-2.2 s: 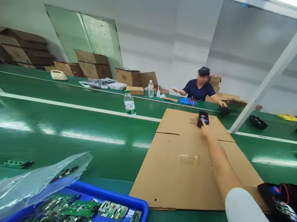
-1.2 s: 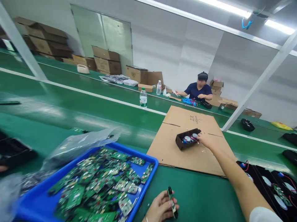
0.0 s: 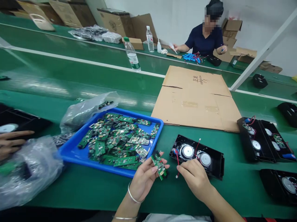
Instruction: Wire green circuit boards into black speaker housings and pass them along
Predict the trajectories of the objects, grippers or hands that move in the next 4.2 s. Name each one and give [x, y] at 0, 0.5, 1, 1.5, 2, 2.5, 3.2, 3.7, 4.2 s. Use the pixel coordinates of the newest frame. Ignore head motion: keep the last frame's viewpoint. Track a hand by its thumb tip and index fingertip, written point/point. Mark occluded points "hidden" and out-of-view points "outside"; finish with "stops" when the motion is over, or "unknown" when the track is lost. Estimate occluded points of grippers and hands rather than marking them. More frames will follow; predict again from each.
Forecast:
green circuit board: [160, 166] [162, 165] [165, 163] [171, 168] [173, 168] [180, 165] [190, 153] [188, 155] [188, 152]
left hand: [158, 164]/[162, 154] [163, 167]/[165, 156] [166, 170]/[167, 159] [168, 173]/[174, 161] [170, 172]/[178, 163] [180, 169]/[180, 161] [192, 158]/[191, 149] [188, 158]/[189, 152] [188, 156]/[188, 150]
right hand: [182, 169]/[174, 168] [177, 169]/[169, 168] [174, 161]/[170, 164] [174, 165]/[176, 178] [174, 167]/[175, 178] [206, 164]/[200, 169] [196, 155]/[193, 159] [195, 155]/[193, 162] [195, 154]/[192, 158]

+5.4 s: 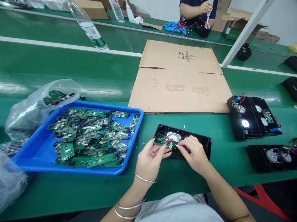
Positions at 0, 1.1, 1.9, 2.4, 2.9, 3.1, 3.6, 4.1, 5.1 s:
green circuit board: [165, 142] [170, 146] [160, 147] [161, 154] [173, 146] [166, 142] [154, 150] [168, 143] [169, 144]
left hand: [168, 144]/[164, 140] [171, 149]/[169, 144] [166, 148]/[162, 147] [168, 152]/[161, 155] [177, 143]/[171, 144] [172, 140]/[165, 142] [162, 146]/[157, 144] [170, 145]/[168, 142] [170, 146]/[171, 144]
right hand: [179, 145]/[178, 149] [177, 147]/[176, 151] [186, 152]/[183, 153] [182, 130]/[183, 131] [195, 151]/[191, 155] [183, 155]/[179, 160] [179, 142]/[175, 145] [177, 145]/[177, 149] [175, 145]/[177, 152]

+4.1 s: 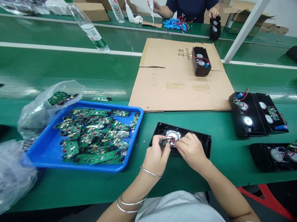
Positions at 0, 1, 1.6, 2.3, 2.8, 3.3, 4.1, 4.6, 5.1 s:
black speaker housing: [181, 141] [181, 141] [181, 141] hidden hidden hidden [169, 106] [170, 114] [170, 114]
green circuit board: [167, 141] [167, 143] [168, 148] hidden hidden hidden [157, 112] [155, 126] [155, 126]
black speaker housing: [201, 61] [201, 61] [201, 61] [201, 61] [201, 61] [206, 80] [205, 151] [209, 159] [183, 161]
right hand: [175, 143]/[176, 148] [173, 143]/[176, 150] [171, 150]/[176, 146] [181, 110]/[184, 94] [201, 68]/[206, 66] [205, 89]/[221, 78] [205, 186]/[221, 163] [226, 180]/[215, 172] [159, 176]/[169, 182]

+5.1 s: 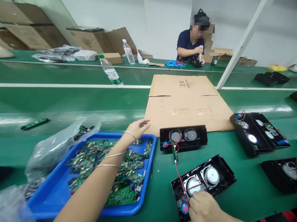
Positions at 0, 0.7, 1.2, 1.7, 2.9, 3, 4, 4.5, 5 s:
black speaker housing: [183, 138] [178, 118] [171, 115] stops
green circuit board: [175, 153] [181, 122] [180, 117] stops
black speaker housing: [203, 187] [197, 187] [197, 185] [198, 183] stops
green circuit board: [131, 127] [131, 127] [134, 126] [128, 116] [167, 200] [167, 199] [167, 199] [163, 221] [178, 208]
left hand: [152, 126]/[152, 124] [168, 123]/[168, 125] [139, 121]/[139, 121] [133, 119]/[127, 120] [168, 203]/[167, 189] [170, 205]/[169, 184] [164, 211]/[167, 193] outside/[167, 200] unknown
right hand: [186, 208]/[194, 216] [187, 199]/[193, 206] unknown

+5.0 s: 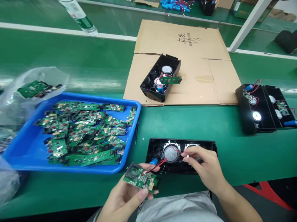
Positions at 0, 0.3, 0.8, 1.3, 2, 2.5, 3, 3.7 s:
green circuit board: [156, 178] [164, 174] [164, 170] [168, 172] [164, 170] [167, 164] [167, 167] [171, 173]
right hand: [185, 154]/[180, 156] [187, 157]/[185, 159] [184, 162]/[180, 167] [180, 163]/[177, 168] [169, 159]/[170, 160] [190, 152]/[185, 154] [181, 162]/[180, 169] [179, 162]/[180, 170]

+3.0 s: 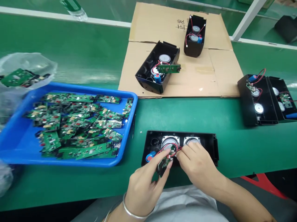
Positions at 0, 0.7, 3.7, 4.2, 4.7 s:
green circuit board: [166, 160] [171, 167] hidden outside outside
black speaker housing: [195, 36] [195, 36] [194, 141] [196, 135] [196, 135]
left hand: [167, 163]/[171, 151] [167, 164]/[176, 154] [171, 141]/[171, 137] [129, 97]/[130, 100] [92, 49]/[86, 46]

